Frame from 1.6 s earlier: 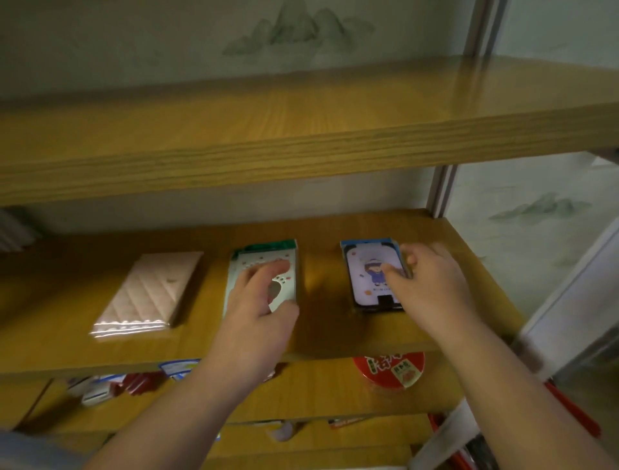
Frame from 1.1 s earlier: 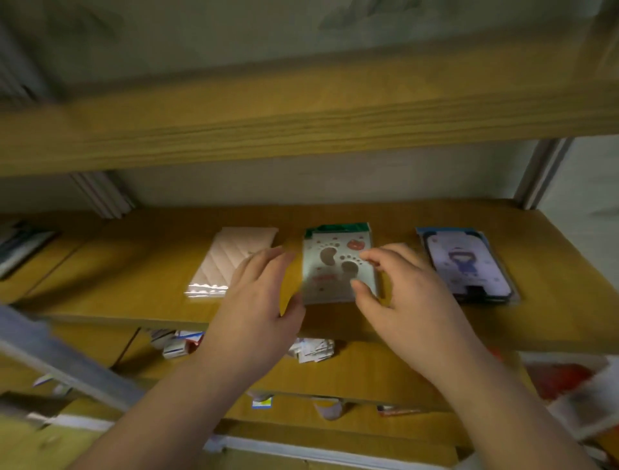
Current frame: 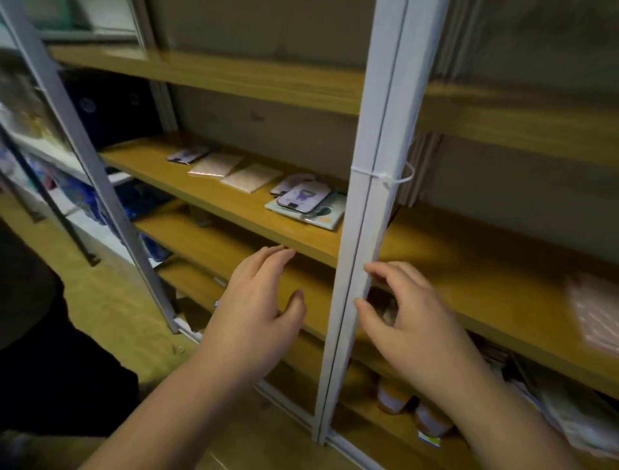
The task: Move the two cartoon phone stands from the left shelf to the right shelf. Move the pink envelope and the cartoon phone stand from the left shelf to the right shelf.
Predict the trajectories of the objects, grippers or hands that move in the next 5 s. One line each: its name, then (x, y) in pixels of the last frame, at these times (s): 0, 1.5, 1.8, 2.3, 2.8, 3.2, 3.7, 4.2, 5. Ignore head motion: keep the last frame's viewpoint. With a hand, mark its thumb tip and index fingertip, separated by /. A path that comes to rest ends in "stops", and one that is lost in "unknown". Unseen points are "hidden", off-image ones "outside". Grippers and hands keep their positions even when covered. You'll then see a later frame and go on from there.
purple cartoon phone stand: (189, 154) (189, 154) (190, 149) (185, 153) (221, 168) (240, 176) (237, 180) (248, 225) (515, 412)
purple cartoon phone stand: (304, 196) (304, 196) (304, 196) (304, 196) (304, 196) (301, 190) (296, 188) (286, 249) outside
left hand: (306, 289)/(296, 239) (187, 156)/(189, 147) (194, 156)/(180, 150) (191, 156)/(173, 153) (216, 161)/(218, 166) (235, 168)/(239, 176) (233, 174)/(236, 175) (241, 221)/(249, 218) (516, 406)/(516, 390)
right hand: (352, 299)/(356, 256) (195, 169)/(206, 158) (191, 167)/(203, 156) (199, 172)/(211, 160) (277, 181)/(296, 182) (291, 195)/(311, 207) (307, 189)/(307, 191) (310, 257)/(304, 251) outside

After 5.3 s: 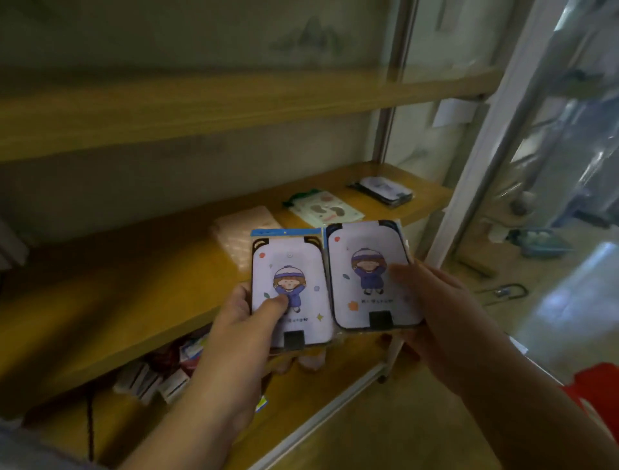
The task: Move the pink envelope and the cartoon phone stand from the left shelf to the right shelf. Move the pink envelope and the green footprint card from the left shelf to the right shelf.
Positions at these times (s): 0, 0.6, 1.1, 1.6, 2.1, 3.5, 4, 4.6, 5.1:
purple cartoon phone stand: (289, 290) (359, 201) (390, 174) (391, 180) hidden hidden hidden hidden hidden
purple cartoon phone stand: (370, 274) (420, 207) (437, 183) (430, 185) (383, 179) (362, 188) stops
left hand: (283, 292)/(282, 281) (350, 216)/(343, 206) (376, 179)/(371, 174) (380, 184)/(366, 186) (385, 190)/(364, 177) (216, 325)/(169, 299) outside unknown
right hand: (387, 268)/(372, 261) (434, 203)/(423, 207) (449, 179)/(442, 177) (443, 178)/(435, 175) (395, 170)/(392, 171) (281, 261)/(265, 233) outside outside outside

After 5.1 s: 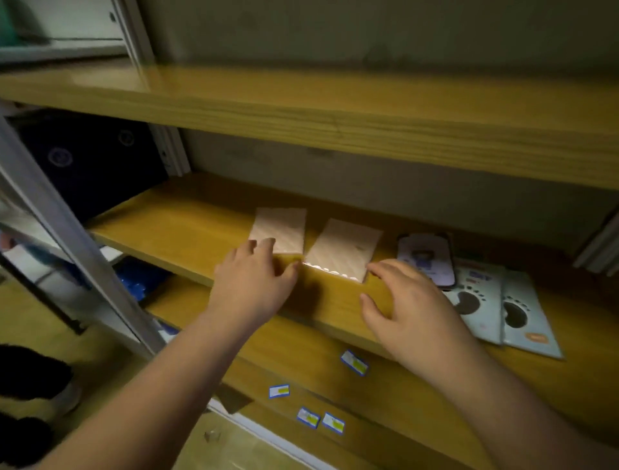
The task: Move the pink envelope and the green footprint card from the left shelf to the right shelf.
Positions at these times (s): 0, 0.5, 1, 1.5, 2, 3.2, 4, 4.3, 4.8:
pink quilted envelope: (279, 230) (280, 229) (282, 230) (277, 224) (317, 244) outside outside outside outside
left hand: (296, 259)/(272, 236) (298, 242)/(265, 211) (293, 243)/(262, 213) (274, 228)/(274, 223) (304, 242)/(313, 243) outside outside outside outside
right hand: (361, 293)/(365, 261) (336, 278)/(347, 249) (342, 283)/(358, 253) (416, 276)/(451, 280) (430, 263)/(463, 268) unknown

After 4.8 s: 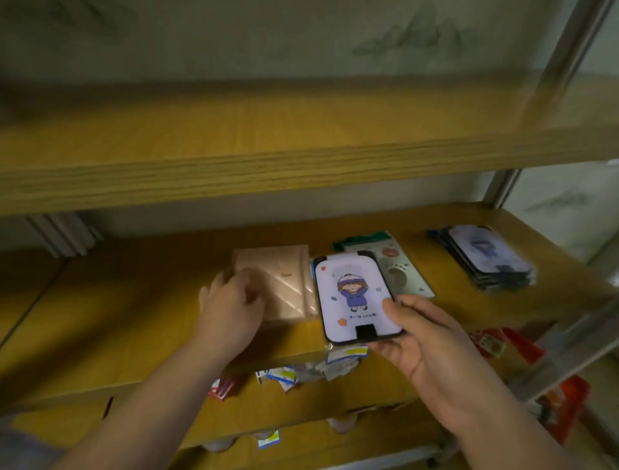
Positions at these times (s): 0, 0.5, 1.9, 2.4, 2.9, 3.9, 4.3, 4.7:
purple cartoon phone stand: (355, 298) (470, 258) (491, 244) stops
left hand: (254, 298)/(253, 279) (388, 295)/(372, 259) (348, 302)/(330, 257) outside outside outside outside outside
right hand: (382, 309)/(373, 302) (495, 265)/(485, 263) (414, 275)/(403, 246) (196, 376)/(196, 325) outside outside outside outside

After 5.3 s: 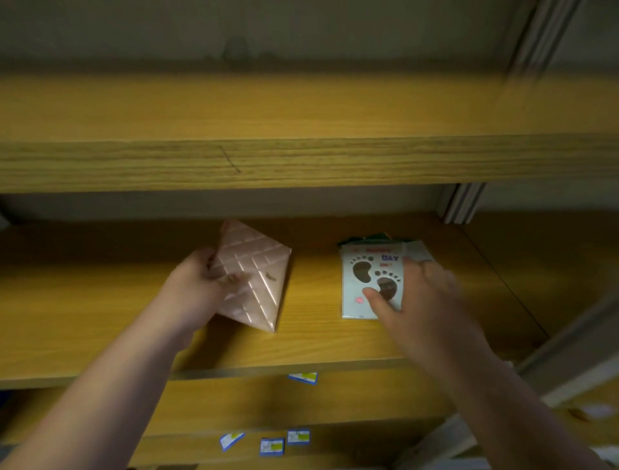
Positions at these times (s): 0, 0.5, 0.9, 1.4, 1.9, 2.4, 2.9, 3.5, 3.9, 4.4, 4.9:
pink quilted envelope: (249, 274) (265, 283) (278, 284) (331, 305) (492, 430) outside outside outside outside outside outside
green Happy Day footprint card: (373, 277) (380, 277) (393, 281) (471, 302) outside outside outside outside outside outside outside
left hand: (247, 279)/(233, 261) (253, 285)/(247, 271) (267, 287)/(262, 271) (319, 309)/(312, 289) outside/(482, 418) outside outside outside outside outside outside
right hand: (365, 290)/(397, 264) (364, 297)/(408, 265) (408, 268)/(406, 274) (511, 300)/(499, 298) outside outside outside outside outside outside outside

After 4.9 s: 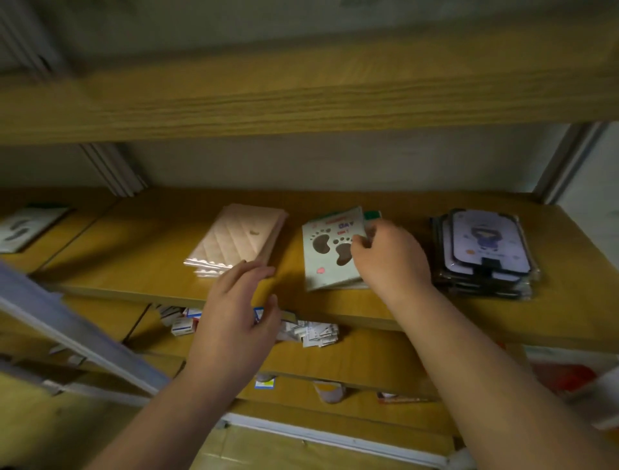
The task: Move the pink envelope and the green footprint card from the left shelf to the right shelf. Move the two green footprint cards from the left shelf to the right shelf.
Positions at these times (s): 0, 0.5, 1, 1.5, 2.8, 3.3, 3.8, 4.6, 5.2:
green footprint card with orange label: (27, 227) (27, 227) (27, 227) (27, 227) (35, 230) outside outside outside outside
left hand: (274, 296)/(275, 268) (227, 290)/(220, 248) outside outside outside/(5, 216) outside outside outside outside
right hand: (357, 235)/(366, 233) (302, 260)/(309, 237) (78, 299)/(91, 270) outside outside outside/(9, 242) outside/(23, 219) outside outside

